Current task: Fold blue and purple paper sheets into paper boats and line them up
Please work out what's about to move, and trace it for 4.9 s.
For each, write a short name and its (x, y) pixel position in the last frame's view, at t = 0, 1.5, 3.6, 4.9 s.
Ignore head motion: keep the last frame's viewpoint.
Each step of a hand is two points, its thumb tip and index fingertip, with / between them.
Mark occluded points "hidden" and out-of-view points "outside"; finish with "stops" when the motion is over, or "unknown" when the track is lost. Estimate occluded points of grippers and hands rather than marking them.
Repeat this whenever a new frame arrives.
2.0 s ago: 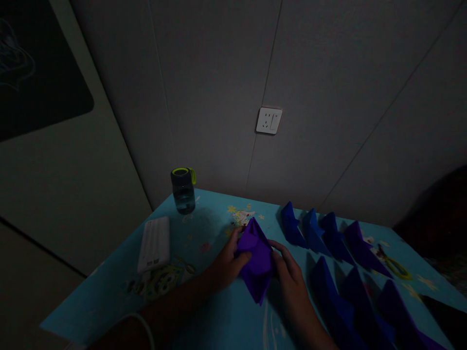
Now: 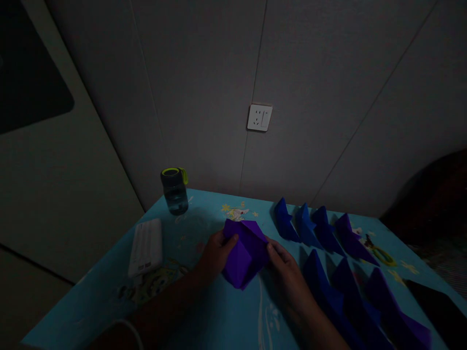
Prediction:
purple paper boat / sheet: (245, 253) (253, 265) (232, 262) (236, 289)
left hand: (241, 235)/(241, 237) (250, 247)/(250, 236) (193, 235)/(195, 232) (235, 264)/(238, 245)
right hand: (269, 244)/(258, 237) (271, 246)/(276, 229) (283, 237)/(279, 233) outside/(230, 309)

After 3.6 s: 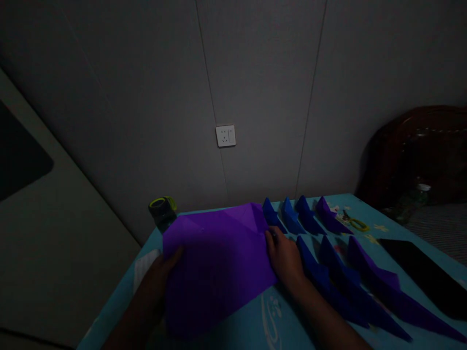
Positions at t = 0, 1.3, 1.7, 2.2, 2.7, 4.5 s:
purple paper boat / sheet: (217, 264) (229, 288) (232, 289) (236, 294) stops
blue paper boat / sheet: (321, 279) (321, 279) (321, 279) (315, 271) (234, 237) (242, 247)
left hand: (185, 253)/(188, 251) (232, 271)/(233, 253) (241, 246)/(241, 232) (251, 255)/(255, 244) (228, 239)/(223, 222) unknown
right hand: (267, 233)/(265, 230) (249, 349)/(233, 312) (281, 327)/(262, 308) (320, 300)/(316, 294) (233, 260)/(228, 258) (261, 246)/(256, 233)

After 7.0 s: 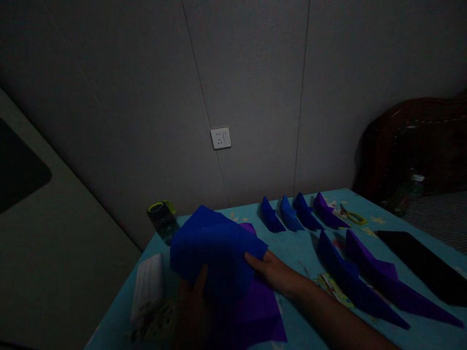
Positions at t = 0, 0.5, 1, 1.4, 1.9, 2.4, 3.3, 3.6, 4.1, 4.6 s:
blue paper boat / sheet: (217, 253) (229, 276) (230, 281) (226, 280) (230, 280) (234, 302) stops
blue paper boat / sheet: (348, 276) (348, 276) (348, 276) (348, 276) (348, 276) (345, 267) (243, 239) (243, 248) stops
left hand: (200, 287)/(205, 262) (199, 300)/(203, 278) (206, 318)/(210, 303) (199, 306)/(199, 296) (228, 237)/(222, 228) (233, 235)/(235, 228) (233, 242)/(231, 232) (233, 245)/(227, 227) (237, 246)/(226, 224) (235, 250)/(234, 231)
right hand: (246, 256)/(235, 253) (253, 262)/(256, 233) (272, 300)/(257, 282) (263, 314)/(247, 289) (258, 319)/(246, 303) (340, 281)/(338, 262) (246, 255)/(237, 247) (252, 250)/(245, 236) (251, 261)/(239, 241) (256, 254)/(246, 236)

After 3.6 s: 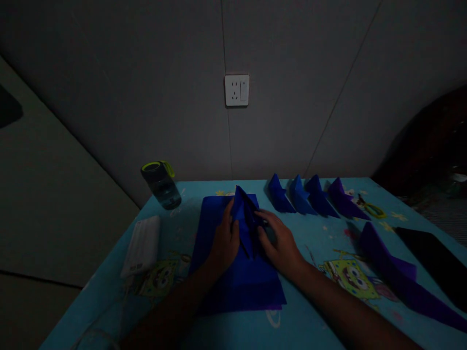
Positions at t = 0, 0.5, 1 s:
right hand: (259, 228)/(253, 213) (257, 240)/(247, 218) (263, 233)/(254, 213)

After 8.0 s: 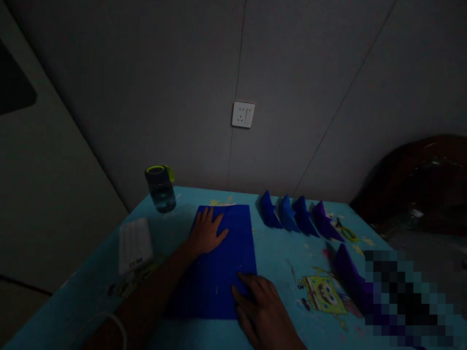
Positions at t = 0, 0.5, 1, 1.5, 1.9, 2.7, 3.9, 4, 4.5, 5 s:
purple paper boat / sheet: (356, 283) (356, 283) (362, 281) (236, 216) (234, 238) (244, 240) (242, 213) (241, 209) (230, 196) (224, 257)
left hand: (226, 231)/(222, 215) (237, 245)/(241, 228) (239, 239)/(243, 229) (230, 225)/(224, 207) (229, 226)/(229, 213) (234, 245)/(246, 226) (202, 203)/(204, 202) (199, 202)/(201, 200) (195, 203)/(197, 195) (185, 276)/(189, 263)
right hand: (238, 308)/(230, 290) (272, 302)/(266, 283) (363, 304)/(365, 299) (241, 241)/(240, 239) (251, 239)/(246, 229) (253, 237)/(254, 231) (290, 209)/(285, 217) (290, 211)/(283, 220) (293, 210)/(279, 208) (252, 263)/(246, 252)

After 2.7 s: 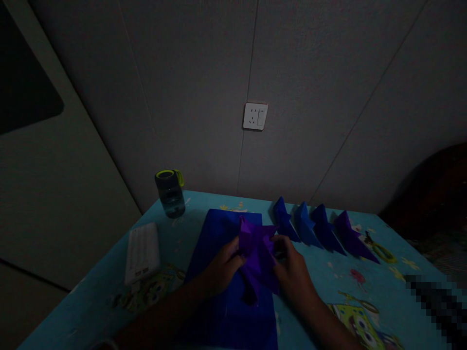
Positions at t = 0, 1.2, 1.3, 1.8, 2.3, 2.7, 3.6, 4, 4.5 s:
purple paper boat / sheet: (257, 255) (255, 224) (254, 219) (242, 204) (234, 280) (233, 283) (231, 283) (230, 277) (230, 277)
left hand: (246, 260)/(259, 239) (212, 211)/(213, 208) (209, 209)/(210, 206) (204, 210)/(206, 202) (190, 297)/(195, 278) (194, 313)/(202, 304) (212, 312)/(222, 284) (209, 308)/(218, 285) unknown
right hand: (267, 252)/(268, 243) (312, 222)/(305, 230) (312, 224)/(303, 233) (317, 224)/(298, 219) (268, 287)/(260, 271) (268, 289)/(275, 250) (212, 241)/(215, 220) (201, 237)/(206, 221) (264, 158)/(251, 166)

